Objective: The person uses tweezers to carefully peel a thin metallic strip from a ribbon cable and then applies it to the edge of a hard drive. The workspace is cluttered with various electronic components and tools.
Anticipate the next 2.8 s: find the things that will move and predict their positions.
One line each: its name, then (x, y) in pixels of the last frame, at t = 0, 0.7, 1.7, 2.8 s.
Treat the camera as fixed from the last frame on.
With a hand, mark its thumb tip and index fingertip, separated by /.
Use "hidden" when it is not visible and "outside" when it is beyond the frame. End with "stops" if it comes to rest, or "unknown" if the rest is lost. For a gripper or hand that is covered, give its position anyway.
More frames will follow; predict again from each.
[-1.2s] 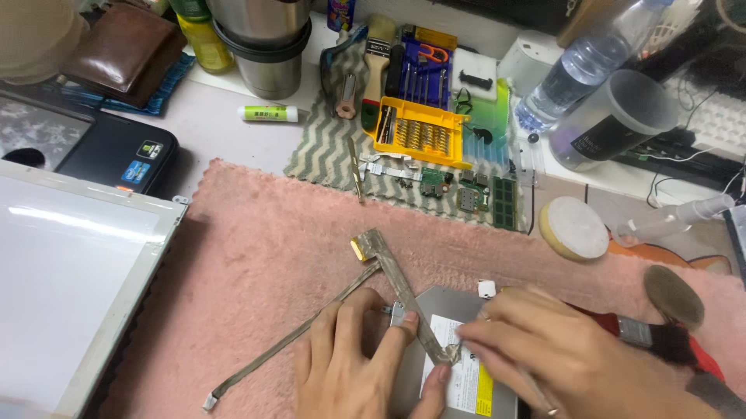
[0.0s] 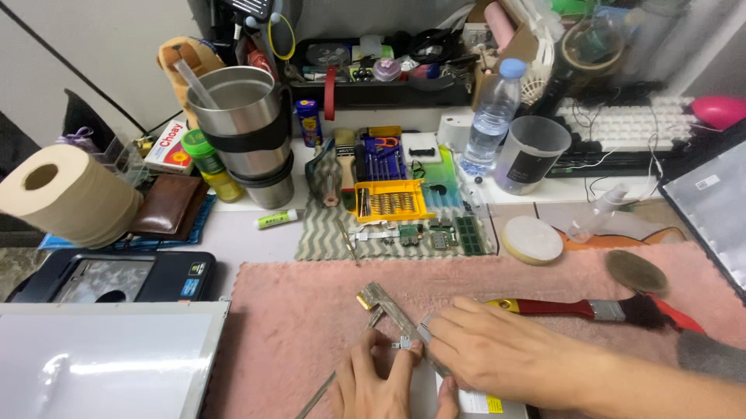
metal tweezers: hidden (532, 307) (585, 116) (522, 300)
silver ribbon cable with gold connector: (399, 318) (416, 327) (406, 321) (420, 323)
left hand: (457, 387)/(420, 352) (459, 389)/(433, 347) (419, 342)/(394, 348) (428, 344)/(392, 351)
right hand: (451, 350)/(458, 360) (506, 302)/(509, 323) (550, 122)/(556, 122) (490, 317)/(477, 318)

